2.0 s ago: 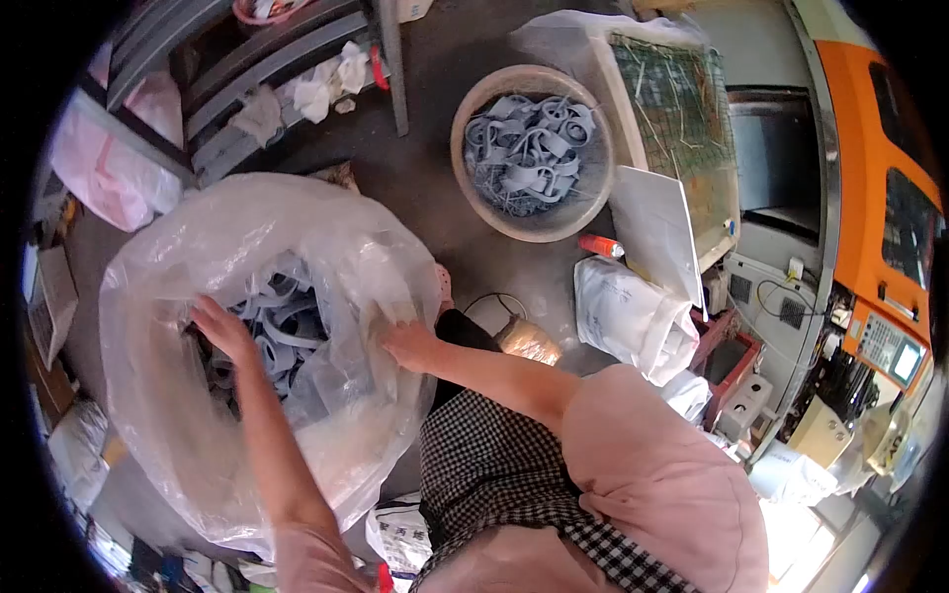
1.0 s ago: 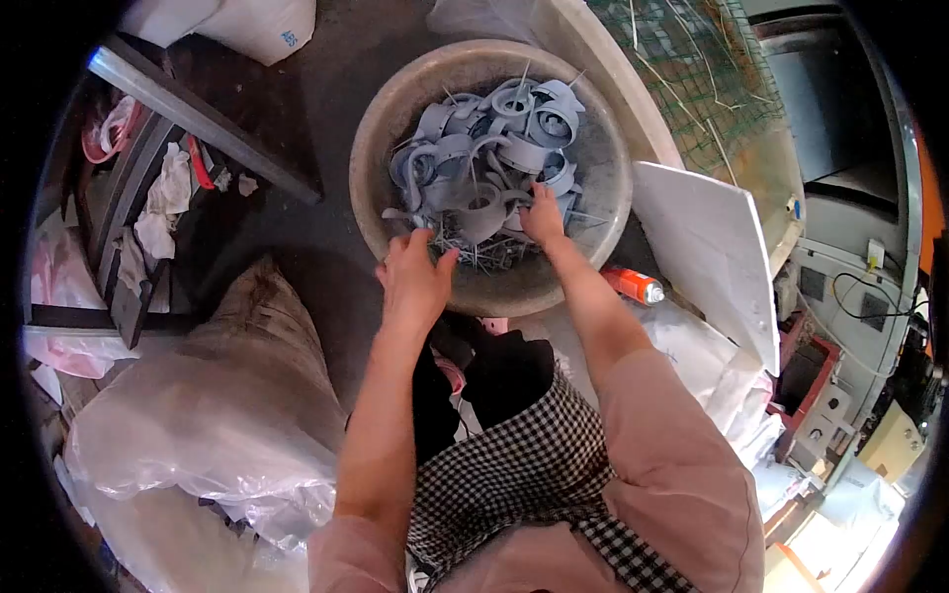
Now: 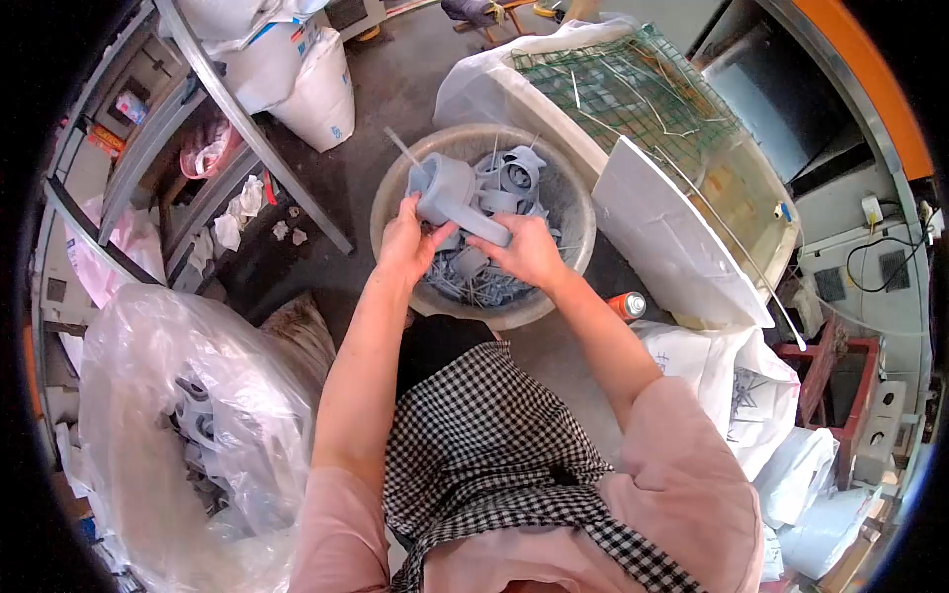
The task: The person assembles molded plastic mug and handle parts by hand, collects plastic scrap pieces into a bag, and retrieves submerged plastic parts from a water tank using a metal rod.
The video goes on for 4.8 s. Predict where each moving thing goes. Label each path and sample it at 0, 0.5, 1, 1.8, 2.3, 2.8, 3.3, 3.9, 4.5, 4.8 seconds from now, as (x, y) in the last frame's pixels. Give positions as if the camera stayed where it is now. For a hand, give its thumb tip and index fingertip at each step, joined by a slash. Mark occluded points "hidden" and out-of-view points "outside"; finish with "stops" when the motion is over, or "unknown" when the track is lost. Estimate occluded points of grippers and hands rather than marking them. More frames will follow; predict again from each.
gray plastic ring with handle: (451, 196) (445, 192) (451, 193) (457, 211) (469, 200) (398, 248) (307, 295) (251, 359) (213, 395) (209, 483)
left hand: (413, 192)/(430, 193) (402, 190)/(422, 190) (413, 177)/(431, 188) (416, 176)/(428, 201) (427, 181)/(451, 200) (450, 390)/(451, 327) (322, 400)/(347, 386) (201, 471)/(255, 404) (228, 499)/(238, 465) (263, 546)/(262, 540)
right hand: (469, 254)/(493, 231) (521, 194)/(482, 217) (477, 224)/(465, 244) (506, 223)/(499, 204) (493, 195)/(480, 154) (427, 241)/(412, 188) (335, 291)/(302, 247) (266, 340)/(225, 318) (229, 383)/(188, 369) (234, 505)/(175, 488)

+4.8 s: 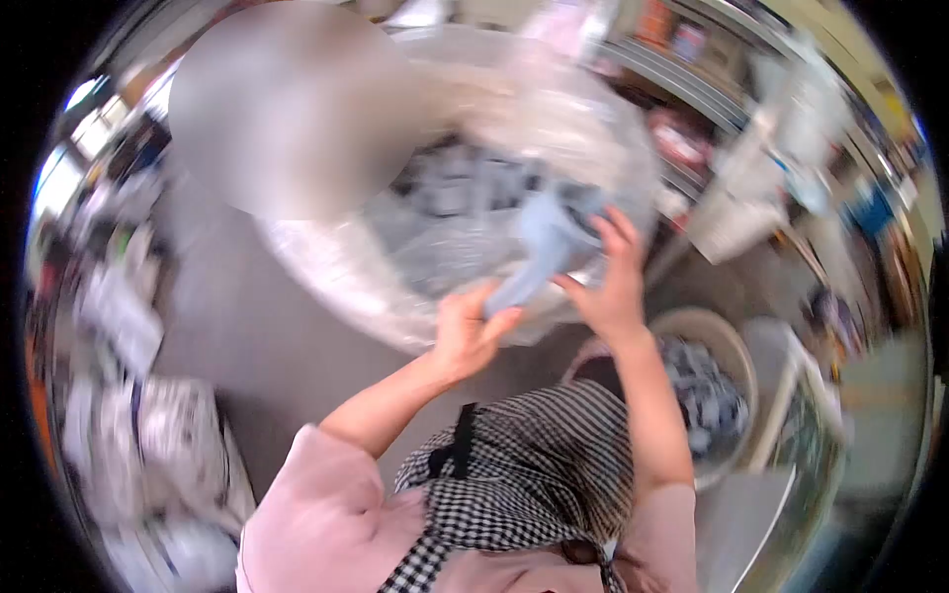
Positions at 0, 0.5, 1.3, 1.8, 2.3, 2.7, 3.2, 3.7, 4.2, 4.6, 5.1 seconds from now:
gray plastic ring with handle: (552, 237) (287, 396) hidden hidden hidden hidden hidden hidden hidden hidden hidden
gray plastic ring with handle: hidden hidden hidden (704, 406) (730, 411) (760, 399) (748, 410) (731, 418) (738, 387) (723, 375) (733, 390)
gray plastic ring with handle: hidden hidden hidden hidden hidden hidden hidden hidden hidden (680, 423) (742, 439)
left hand: (518, 310)/(509, 304) (239, 395)/(260, 419) (486, 335)/(495, 314) (739, 352)/(743, 339) (729, 348)/(731, 341) (756, 395)/(760, 380) (747, 380)/(736, 375) (744, 401)/(733, 391) (733, 368)/(722, 360) (720, 370)/(706, 356) (726, 385)/(711, 382)
right hand: (556, 275)/(598, 217) (568, 269)/(553, 254) (735, 377)/(740, 369) (695, 413)/(718, 420) (722, 413)/(735, 421) (745, 414)/(767, 417) (750, 419)/(751, 410) (732, 422)/(742, 412) (679, 405)/(668, 413) (687, 418)/(677, 427) (728, 451)/(733, 457)

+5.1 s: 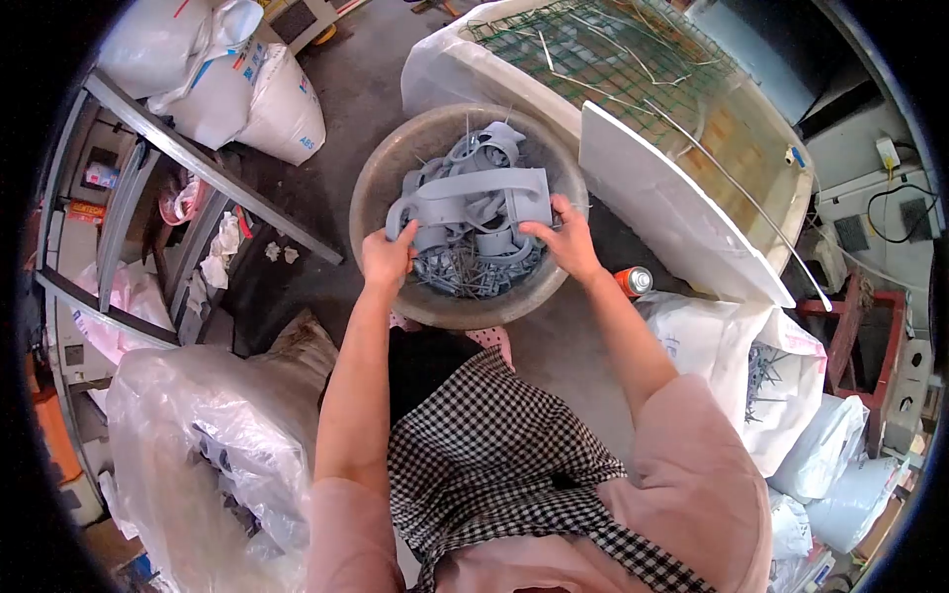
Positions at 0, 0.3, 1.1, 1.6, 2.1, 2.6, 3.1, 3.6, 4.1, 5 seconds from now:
gray plastic ring with handle: (430, 205) (427, 211) (414, 203) (405, 171) (395, 167) (400, 168) (419, 174) (391, 186) (401, 189) (250, 212)
gray plastic ring with handle: (512, 194) (499, 188) (500, 190) (466, 194) (440, 196) (439, 206) (495, 202) (466, 207) (476, 221) (340, 189)
left hand: (417, 221)/(411, 244) (422, 234)/(409, 248) (399, 205)/(403, 231) (420, 217)/(411, 220) (415, 221)/(399, 230) (430, 225)/(412, 230) (444, 247)/(428, 236) (398, 212)/(398, 215) (431, 218)/(413, 220) (265, 245)/(266, 256)
right hand: (520, 228)/(538, 210) (512, 218)/(521, 201) (523, 211)/(526, 202) (469, 206)/(490, 154) (433, 196)/(443, 160) (443, 174)/(453, 154) (506, 149)/(492, 170) (478, 192)/(494, 171) (479, 209)/(481, 186) (519, 236)/(524, 246)

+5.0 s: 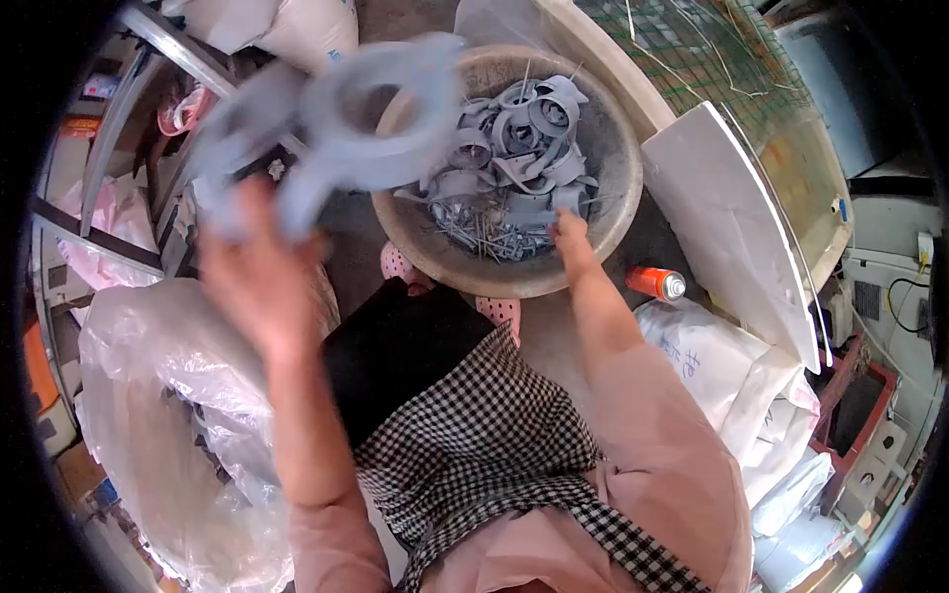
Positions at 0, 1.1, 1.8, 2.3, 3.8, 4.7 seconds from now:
gray plastic ring with handle: (564, 203) (517, 170) (523, 189) (491, 184) hidden hidden
left hand: (260, 186)/(260, 198) (427, 169)/(415, 170) (449, 184)/(453, 168) (443, 193)/(435, 171) (580, 136)/(575, 125) (602, 138)/(600, 123)
right hand: (554, 203)/(556, 214) (598, 169)/(593, 169) (541, 194)/(540, 165) (516, 185)/(525, 161) (757, 238)/(757, 246) (703, 181)/(701, 183)

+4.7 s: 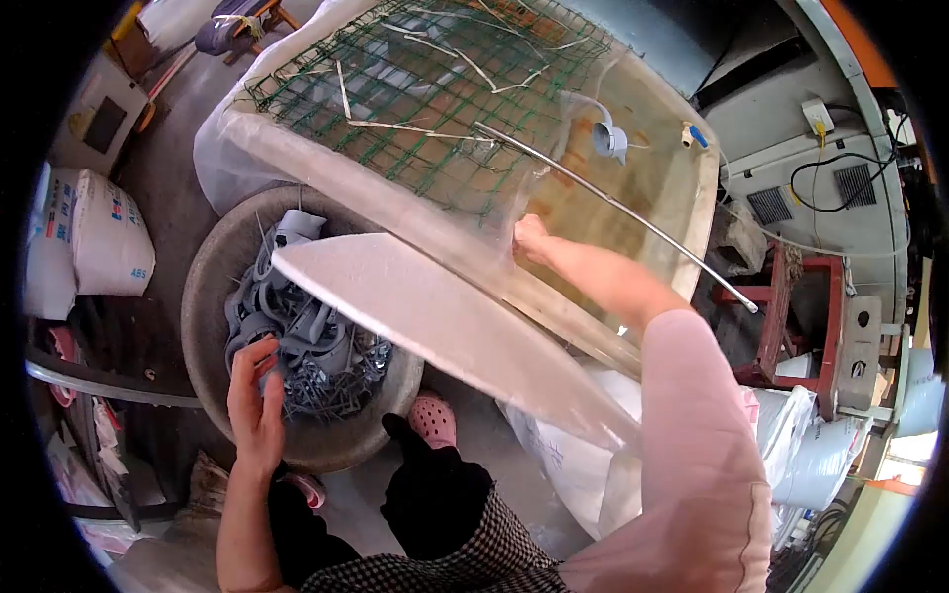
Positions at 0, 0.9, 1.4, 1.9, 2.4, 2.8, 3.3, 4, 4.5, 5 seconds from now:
gray plastic ring with handle: (608, 138) (608, 138) (608, 138) (608, 138) (597, 151) (526, 138) hidden hidden hidden hidden
long metal rod: (623, 209) (623, 209) (628, 214) (749, 309) (737, 316) (678, 268) (686, 294) (677, 276) (710, 301) (578, 254)
left hand: (274, 372)/(272, 344) (305, 377)/(302, 360) (302, 368)/(296, 359) (327, 375)/(321, 372) (323, 375)/(318, 372) (325, 380)/(317, 377) (324, 381)/(316, 378) (320, 377)/(312, 374) (314, 391)/(304, 388) (229, 394)/(215, 391)
right hand: (499, 231)/(499, 233) (646, 258)/(650, 225) (662, 237)/(661, 222) (739, 292)/(741, 274) (715, 292)/(711, 277) (622, 229)/(618, 220) (667, 283)/(659, 263) (628, 241)/(622, 223) (724, 327)/(725, 303) (653, 220)/(652, 200)

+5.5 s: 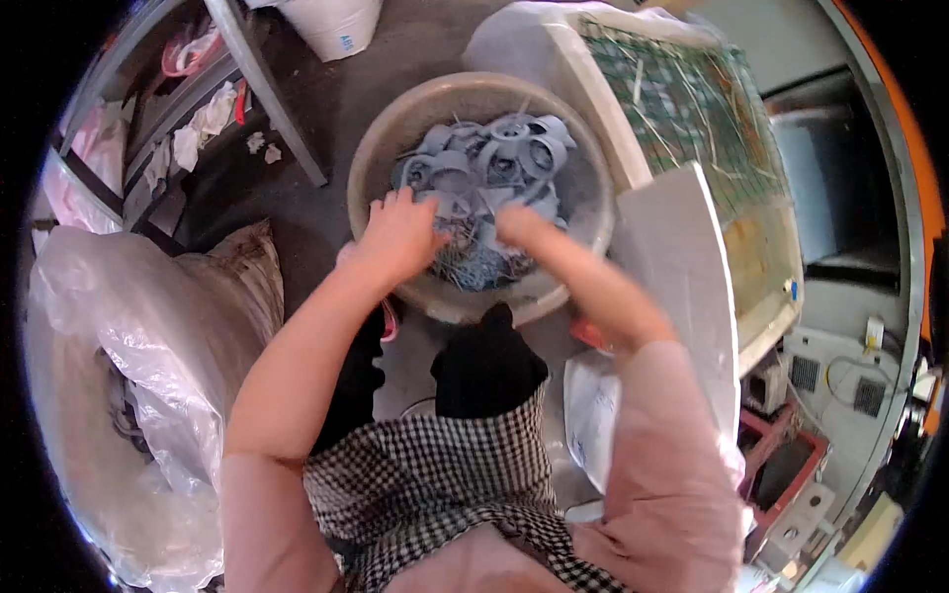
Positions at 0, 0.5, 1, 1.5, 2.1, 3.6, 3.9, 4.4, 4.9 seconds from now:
gray plastic ring with handle: hidden (504, 219) (545, 208) (528, 226) (499, 200) (515, 187) (510, 186) (520, 169) (468, 165)
gray plastic ring with handle: hidden hidden hidden hidden (523, 233) (565, 184) (591, 200) (552, 222) (520, 198)
white foam board: (682, 282) (682, 282) (682, 282) (682, 282) hidden (703, 312) (699, 323) (666, 292) (685, 281)
left hand: (441, 241)/(428, 212) (442, 229)/(429, 201) (494, 194)/(490, 150) (486, 187)/(473, 190) (451, 181)/(433, 180) (497, 232)/(478, 187) (478, 233)/(471, 197) (490, 224)/(476, 187) (455, 198)/(433, 166)
right hand: (497, 238)/(506, 228) (513, 246)/(517, 213) (577, 195)/(563, 178) (534, 223)/(533, 207) (531, 218)/(559, 217) (617, 134)/(606, 159) (614, 195)/(614, 157) (564, 214)/(569, 195) (693, 322)/(704, 281)

